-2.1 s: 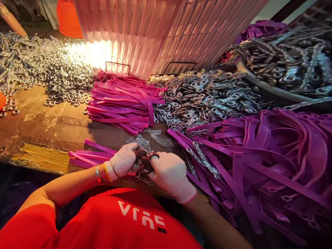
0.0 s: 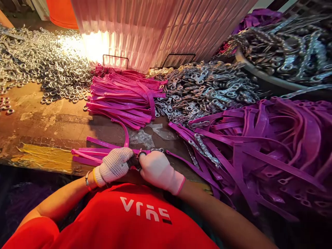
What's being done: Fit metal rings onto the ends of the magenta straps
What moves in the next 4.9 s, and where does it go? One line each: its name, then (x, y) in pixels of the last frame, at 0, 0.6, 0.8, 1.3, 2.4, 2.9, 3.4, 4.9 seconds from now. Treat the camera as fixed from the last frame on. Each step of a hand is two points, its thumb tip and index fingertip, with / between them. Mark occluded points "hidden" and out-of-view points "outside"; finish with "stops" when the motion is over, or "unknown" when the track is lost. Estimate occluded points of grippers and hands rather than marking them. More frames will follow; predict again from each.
handful of metal rings: hidden (120, 150) (120, 158) (113, 164) hidden hidden hidden hidden
magenta strap: hidden hidden hidden hidden hidden hidden (179, 140) (154, 146)
metal hook: hidden hidden (177, 107) (145, 145) (132, 151) (155, 138) (170, 139) (142, 157)
left hand: (129, 161)/(132, 164) (119, 135)/(129, 143) (127, 148)/(131, 144) (125, 147)/(127, 152) (128, 155)/(125, 158) (149, 134)/(146, 135) unknown
right hand: (142, 163)/(143, 163) (179, 105)/(179, 111) (178, 108)/(177, 116) (146, 149)/(138, 138) (135, 158)/(126, 145) (152, 139)/(147, 138) (171, 145)/(163, 135) (149, 165)/(144, 159)

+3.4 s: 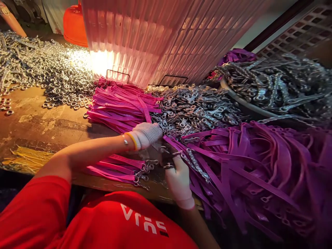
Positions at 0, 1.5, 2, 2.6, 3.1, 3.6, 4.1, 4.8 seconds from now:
handful of metal rings: hidden hidden hidden hidden (118, 172) (113, 176) (107, 181) (102, 167)
magenta strap: (174, 154) (150, 158) (141, 152) (112, 154) (103, 153) hidden hidden hidden
metal hook: (165, 152) (137, 168) (134, 172) (148, 165) hidden hidden hidden hidden
metal hook: hidden hidden hidden hidden (177, 132) (140, 160) (127, 160) (116, 163)
right hand: (166, 158)/(159, 147) (144, 177)/(140, 170) (137, 181)/(139, 180) (163, 157)/(161, 154) (178, 136)/(179, 141) (142, 163)/(133, 149) (126, 158)/(127, 151) (118, 166)/(121, 167)

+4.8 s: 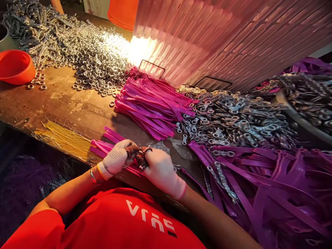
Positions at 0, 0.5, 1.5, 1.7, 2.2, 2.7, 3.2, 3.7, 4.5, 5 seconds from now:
handful of metal rings: (126, 155) (123, 146) hidden hidden (127, 167) hidden hidden hidden hidden hidden
magenta strap: hidden (139, 115) (126, 140) (127, 141) (124, 141) (125, 141) (126, 146) (125, 162) (130, 187) (133, 187)
metal hook: (140, 155) (150, 119) (142, 161) (141, 159) (138, 162) (141, 167) (143, 157) (144, 153) (149, 158) (141, 165)
left hand: (140, 147)/(135, 153) (132, 133)/(133, 133) (119, 134)/(118, 128) (129, 149)/(130, 144) (135, 153)/(130, 167) (140, 158)/(132, 170) (119, 126)/(119, 127) (135, 141)/(138, 141) (146, 162)/(146, 166) (139, 164)/(137, 169)
right hand: (141, 158)/(142, 160) (152, 121)/(152, 119) (139, 161)/(135, 165) (139, 157)/(135, 159) (138, 164)/(134, 168) (147, 171)/(141, 174) (142, 159)/(137, 157) (150, 161)/(139, 149) (160, 163)/(151, 162) (145, 170)/(148, 171)

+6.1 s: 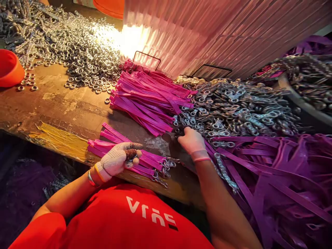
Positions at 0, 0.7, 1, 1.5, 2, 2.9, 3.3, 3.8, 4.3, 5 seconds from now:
handful of metal rings: (129, 163) (124, 161) (122, 160) (115, 138) (115, 140) hidden hidden hidden hidden (122, 166)
magenta strap: hidden hidden hidden (126, 110) (123, 139) (133, 163) (141, 162) (149, 147) (135, 146) hidden
metal hook: (179, 131) (142, 159) (133, 151) (133, 122) (131, 147) (137, 154) (142, 157) (142, 168) (164, 165) hidden
left hand: (141, 152)/(141, 148) (142, 158)/(135, 163) (133, 143)/(128, 149) (121, 123)/(123, 121) (119, 125)/(121, 121) (136, 155)/(127, 166) (139, 164)/(137, 168) (141, 166)/(138, 171) (119, 143)/(121, 138) (133, 153)/(132, 151)
right hand: (182, 138)/(181, 136) (143, 162)/(143, 166) (133, 154)/(136, 157) (137, 123)/(136, 122) (134, 150)/(130, 149) (146, 158)/(144, 163) (151, 162)/(145, 161) (146, 171)/(149, 170) (176, 156)/(175, 155) unknown

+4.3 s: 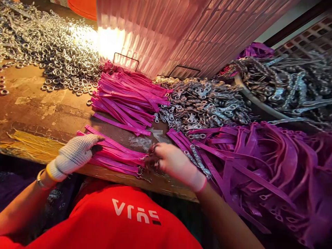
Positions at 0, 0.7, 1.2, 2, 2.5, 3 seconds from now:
magenta strap: (121, 126) (121, 126) (121, 126) (115, 124) (109, 179) (113, 189)
metal hook: hidden hidden (123, 164) (129, 138) (120, 169) (120, 159)
left hand: (100, 146)/(103, 140) (114, 154)/(115, 151) (120, 162)/(116, 168) (112, 148)/(117, 150) (98, 137)/(101, 138) (120, 157)/(113, 168)

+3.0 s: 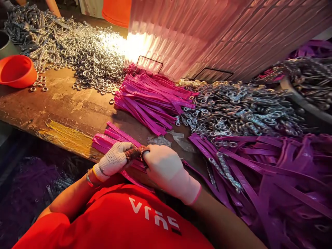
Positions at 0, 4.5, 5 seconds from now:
right hand: (151, 158)/(148, 161) (189, 122)/(181, 115) (211, 91)/(201, 98)

